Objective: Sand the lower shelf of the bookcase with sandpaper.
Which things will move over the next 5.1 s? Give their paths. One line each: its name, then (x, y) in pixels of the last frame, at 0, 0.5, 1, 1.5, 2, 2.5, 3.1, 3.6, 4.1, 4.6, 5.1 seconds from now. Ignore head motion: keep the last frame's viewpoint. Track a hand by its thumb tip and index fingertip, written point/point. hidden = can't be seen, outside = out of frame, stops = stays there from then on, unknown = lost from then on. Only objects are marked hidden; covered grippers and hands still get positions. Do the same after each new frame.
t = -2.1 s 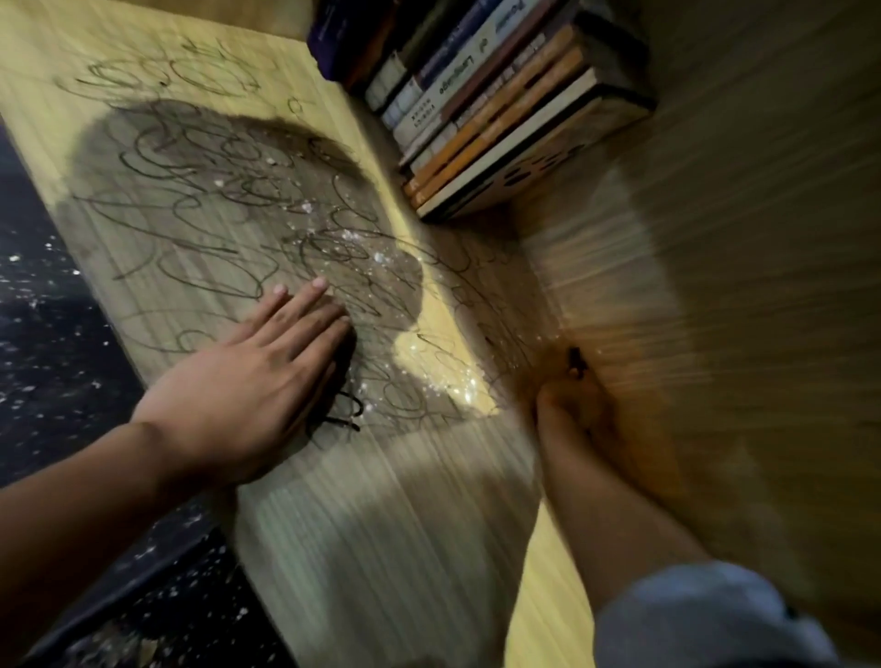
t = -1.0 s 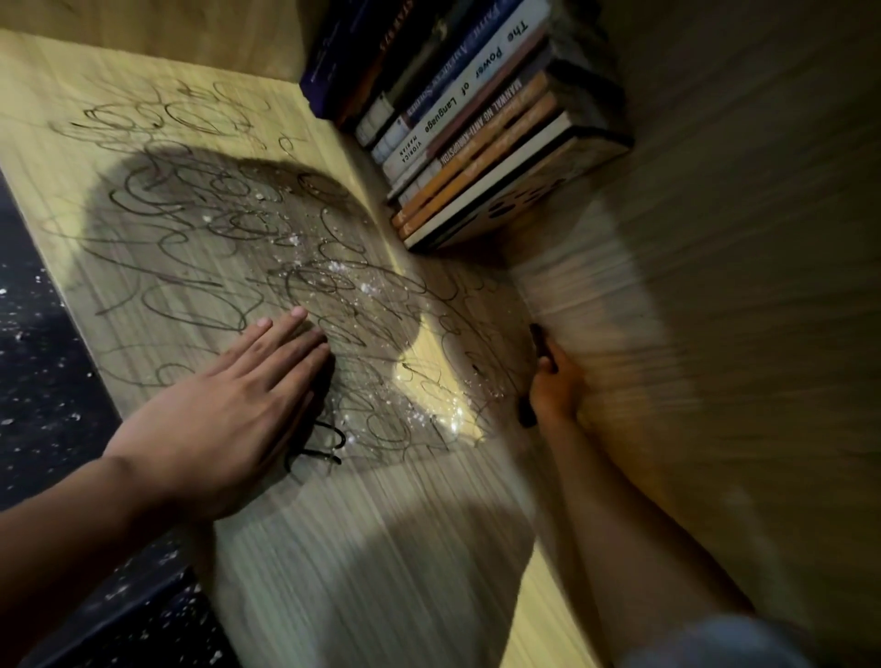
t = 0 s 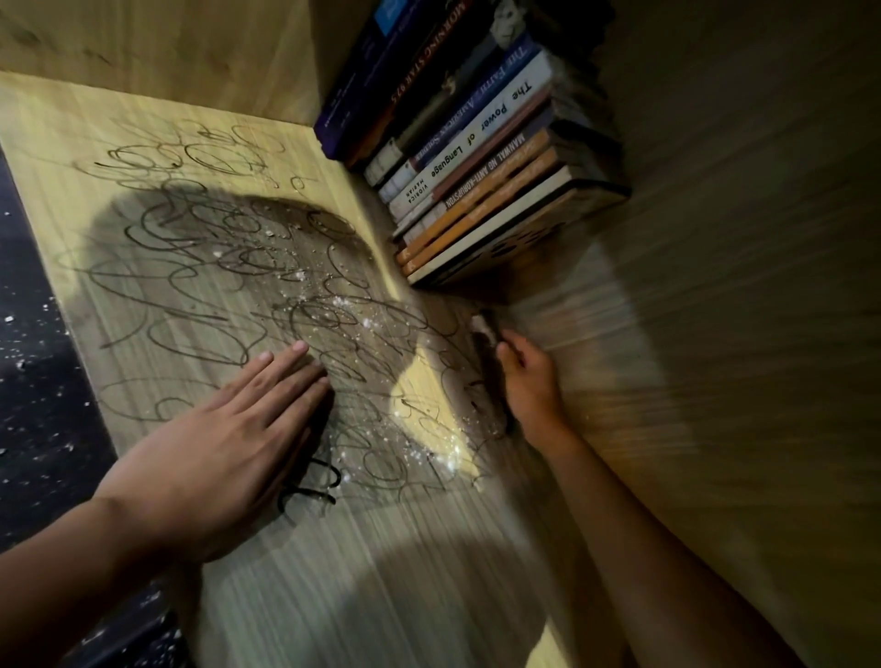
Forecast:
dark piece of sandpaper: (493, 361) (488, 339) (548, 383) (428, 438) (527, 452) (526, 455) (334, 520) (321, 472) (401, 628) (187, 514) (210, 507)
left hand: (304, 429)/(321, 372) (302, 427)/(318, 369) (302, 430)/(319, 370) (307, 434)/(317, 371) (306, 438)/(322, 368) (316, 430)/(326, 367) (206, 354)/(248, 280) (194, 292)/(264, 234) (224, 295)/(282, 247) (238, 289)/(290, 243) (237, 281)/(286, 241)
right hand: (502, 348)/(493, 330) (469, 327)/(470, 295) (545, 382)/(549, 355) (420, 462)/(403, 425) (515, 464)/(523, 431) (516, 457)/(525, 426) (382, 523)/(367, 472) (301, 499)/(299, 432) (399, 659)/(408, 581) (188, 564)/(173, 465) (233, 574)/(252, 483)

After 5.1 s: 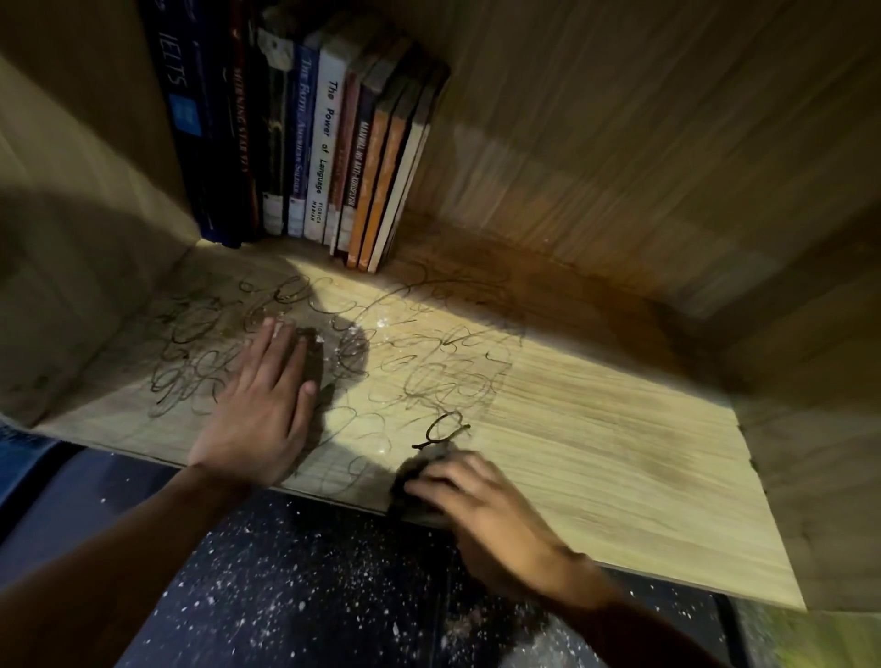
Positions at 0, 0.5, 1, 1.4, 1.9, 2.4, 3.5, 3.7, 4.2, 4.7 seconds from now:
dark piece of sandpaper: (427, 482) (468, 455) (466, 436) (464, 444) (497, 406) (494, 387) (435, 441) (431, 478) (454, 408) (628, 416)
left hand: (315, 380)/(299, 331) (311, 378)/(290, 334) (322, 387)/(321, 343) (318, 381)/(314, 340) (326, 382)/(314, 328) (330, 384)/(313, 330) (318, 379)/(314, 333) (318, 380)/(315, 337) (317, 379)/(309, 330) (332, 386)/(319, 340)
right hand: (469, 493)/(431, 455) (469, 474)/(447, 432) (470, 445)/(447, 408) (484, 456)/(452, 411) (474, 419)/(469, 399) (476, 393)/(475, 375) (423, 463)/(411, 409) (420, 498)/(385, 468) (435, 420)/(441, 380) (615, 410)/(632, 391)

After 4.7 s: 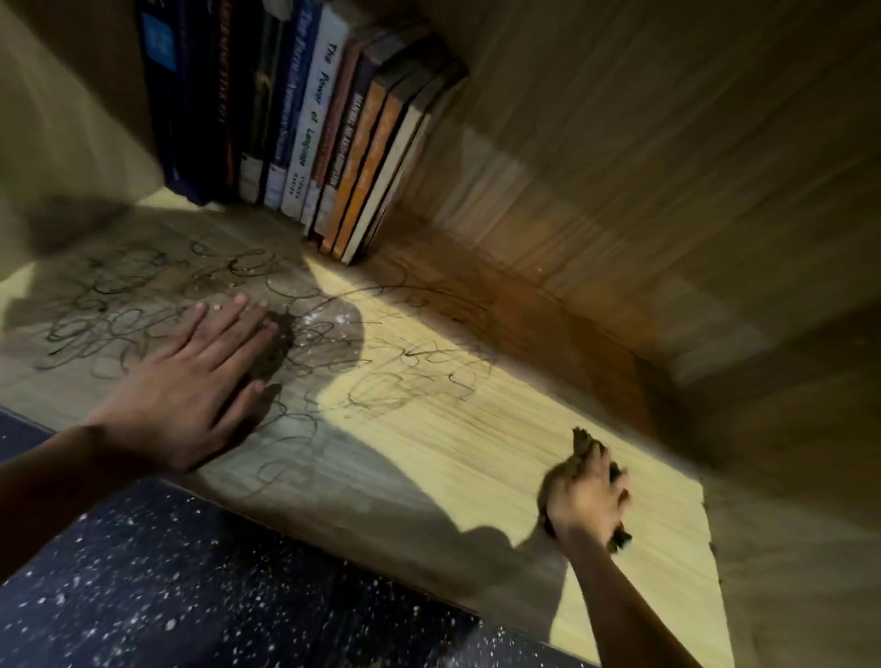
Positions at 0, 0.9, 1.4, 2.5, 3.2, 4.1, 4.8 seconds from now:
dark piece of sandpaper: (589, 471) (457, 428) (452, 413) (477, 381) (449, 362) (476, 407) (535, 368)
left hand: (261, 375)/(264, 322) (321, 368)/(316, 338) (330, 376)/(331, 324) (330, 371)/(332, 327) (332, 374)/(329, 331) (330, 370)/(331, 315) (340, 354)/(340, 323)
right hand: (576, 462)/(598, 445) (460, 437)/(451, 400) (460, 439)/(433, 398) (475, 393)/(458, 354) (423, 358)/(425, 340) (473, 412)/(468, 376) (517, 358)/(525, 337)

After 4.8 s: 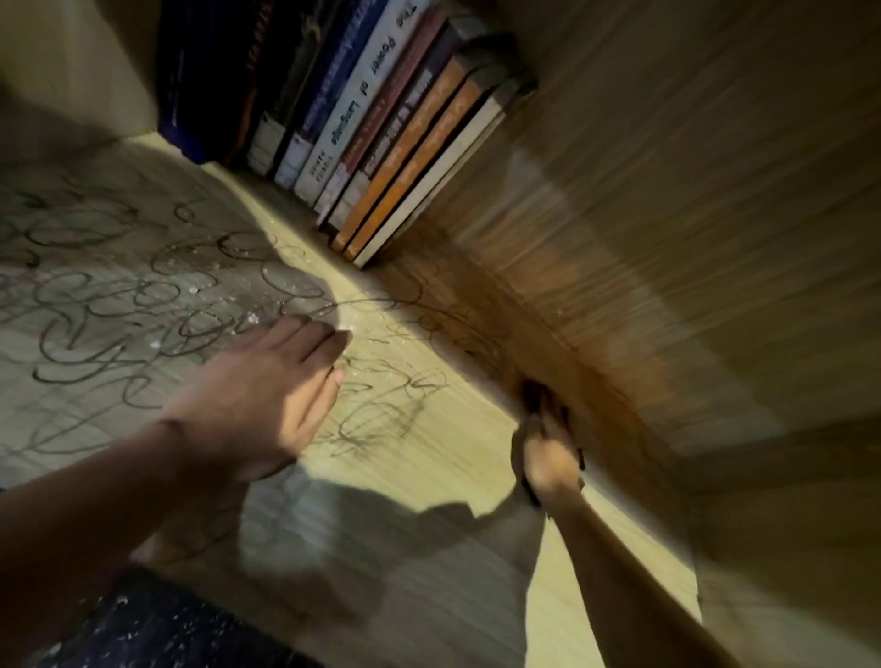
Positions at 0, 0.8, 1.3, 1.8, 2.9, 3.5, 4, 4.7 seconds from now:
dark piece of sandpaper: (544, 420) (503, 385) (508, 345) (504, 327) (492, 351) (519, 342) (519, 336) (507, 316)
right hand: (527, 406)/(535, 382) (487, 384)/(480, 347) (505, 348)/(497, 317) (500, 322)/(502, 299) (501, 352)/(490, 324) (518, 336)/(515, 313) (515, 328)/(513, 314) (492, 307)/(494, 297)

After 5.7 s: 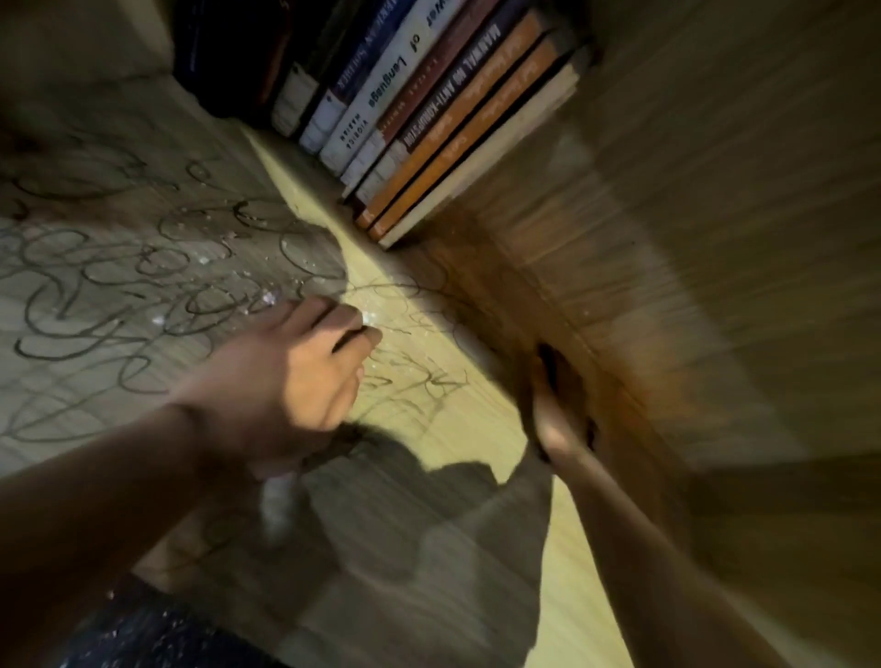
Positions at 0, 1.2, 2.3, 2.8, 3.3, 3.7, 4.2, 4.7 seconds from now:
dark piece of sandpaper: (560, 386) (501, 443) (513, 391) (518, 386) (493, 397) (503, 350) (489, 346) (476, 372)
left hand: (353, 373)/(368, 323) (354, 370)/(367, 320) (327, 378)/(335, 361) (341, 369)/(366, 295) (327, 375)/(359, 289) (359, 355)/(365, 282) (353, 357)/(357, 296) (356, 349)/(357, 291)
right hand: (527, 365)/(536, 348) (475, 450)/(491, 403) (487, 382)/(494, 347) (498, 395)/(497, 356) (475, 400)/(468, 357) (486, 346)/(486, 311) (471, 363)/(465, 320) (467, 378)/(459, 336)

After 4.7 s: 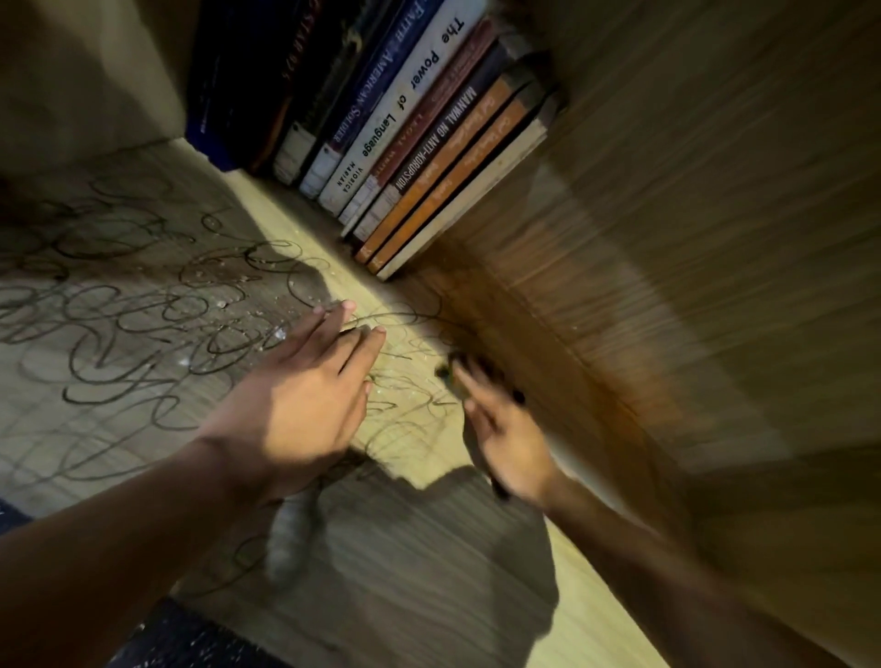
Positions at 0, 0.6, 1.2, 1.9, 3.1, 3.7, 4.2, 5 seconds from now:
dark piece of sandpaper: (475, 393) (479, 468) (476, 592) (431, 644) (365, 576) (466, 584) (566, 430) (445, 285)
left hand: (363, 378)/(361, 324) (374, 380)/(367, 321) (213, 369)/(215, 274) (209, 361)/(222, 295) (216, 366)/(240, 306) (331, 359)/(326, 337) (318, 353)/(321, 304) (322, 347)/(320, 294)
right hand: (467, 399)/(457, 359) (473, 492)/(451, 449) (467, 620)/(457, 553) outside/(406, 603) (361, 622)/(378, 534) (463, 620)/(463, 547) (559, 407)/(582, 409) (437, 294)/(432, 261)

